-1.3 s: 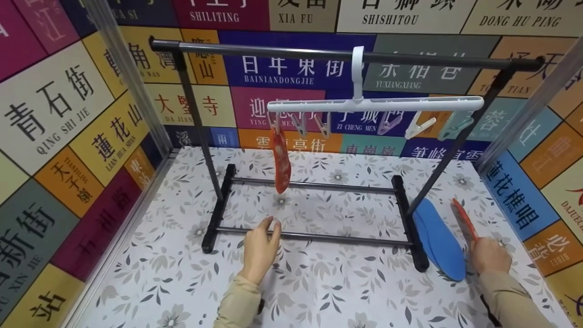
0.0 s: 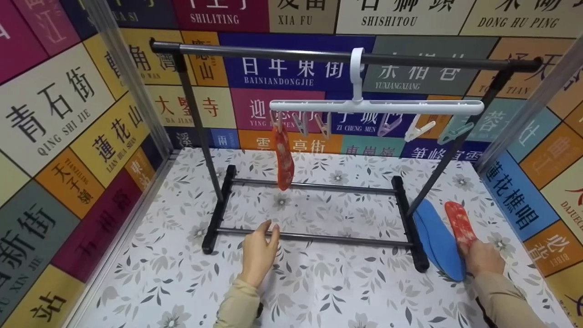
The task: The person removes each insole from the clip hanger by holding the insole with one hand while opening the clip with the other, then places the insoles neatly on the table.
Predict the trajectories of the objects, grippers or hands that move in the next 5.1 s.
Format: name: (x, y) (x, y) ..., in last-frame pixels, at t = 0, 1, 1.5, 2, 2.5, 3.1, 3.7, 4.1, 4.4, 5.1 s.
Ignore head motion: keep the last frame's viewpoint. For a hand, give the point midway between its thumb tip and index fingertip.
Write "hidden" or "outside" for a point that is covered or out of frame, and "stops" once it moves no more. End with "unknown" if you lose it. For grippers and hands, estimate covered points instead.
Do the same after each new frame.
red patterned insole: (463, 231) (474, 243) stops
red patterned insole: (283, 158) (283, 158) (283, 158) (283, 158) (283, 158) (275, 157) (275, 165) (278, 170) (278, 174) (287, 175)
white clip hanger: (373, 107) (373, 107) (373, 107) (373, 107) (373, 107) (373, 107) (366, 103) (363, 102) stops
left hand: (280, 218) (274, 204) (268, 165) (268, 144) (265, 138) (266, 134) (274, 124) (280, 131) stops
right hand: (472, 244) (437, 222) (365, 203) (326, 188) (294, 171) (284, 171) (278, 176) (286, 183) (289, 190) (301, 194)

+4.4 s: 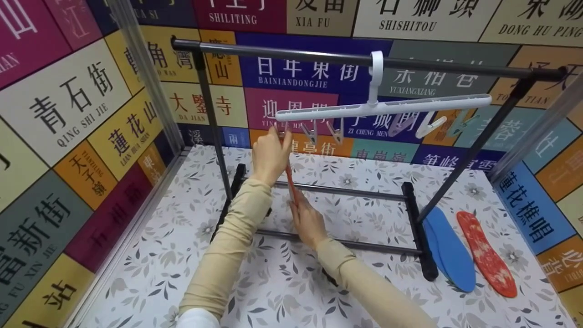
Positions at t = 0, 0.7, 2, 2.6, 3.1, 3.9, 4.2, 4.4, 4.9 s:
red patterned insole: (290, 175) (299, 176) (361, 190) (391, 203) (424, 224) (500, 246) (495, 237) (492, 235) (486, 241)
left hand: (291, 130) (294, 133) (287, 145) (288, 178) (294, 200) (285, 225) (279, 228) stops
right hand: (298, 191) (311, 195) (375, 216) (407, 231) (447, 253) (522, 264) (515, 251) (509, 249) (503, 255)

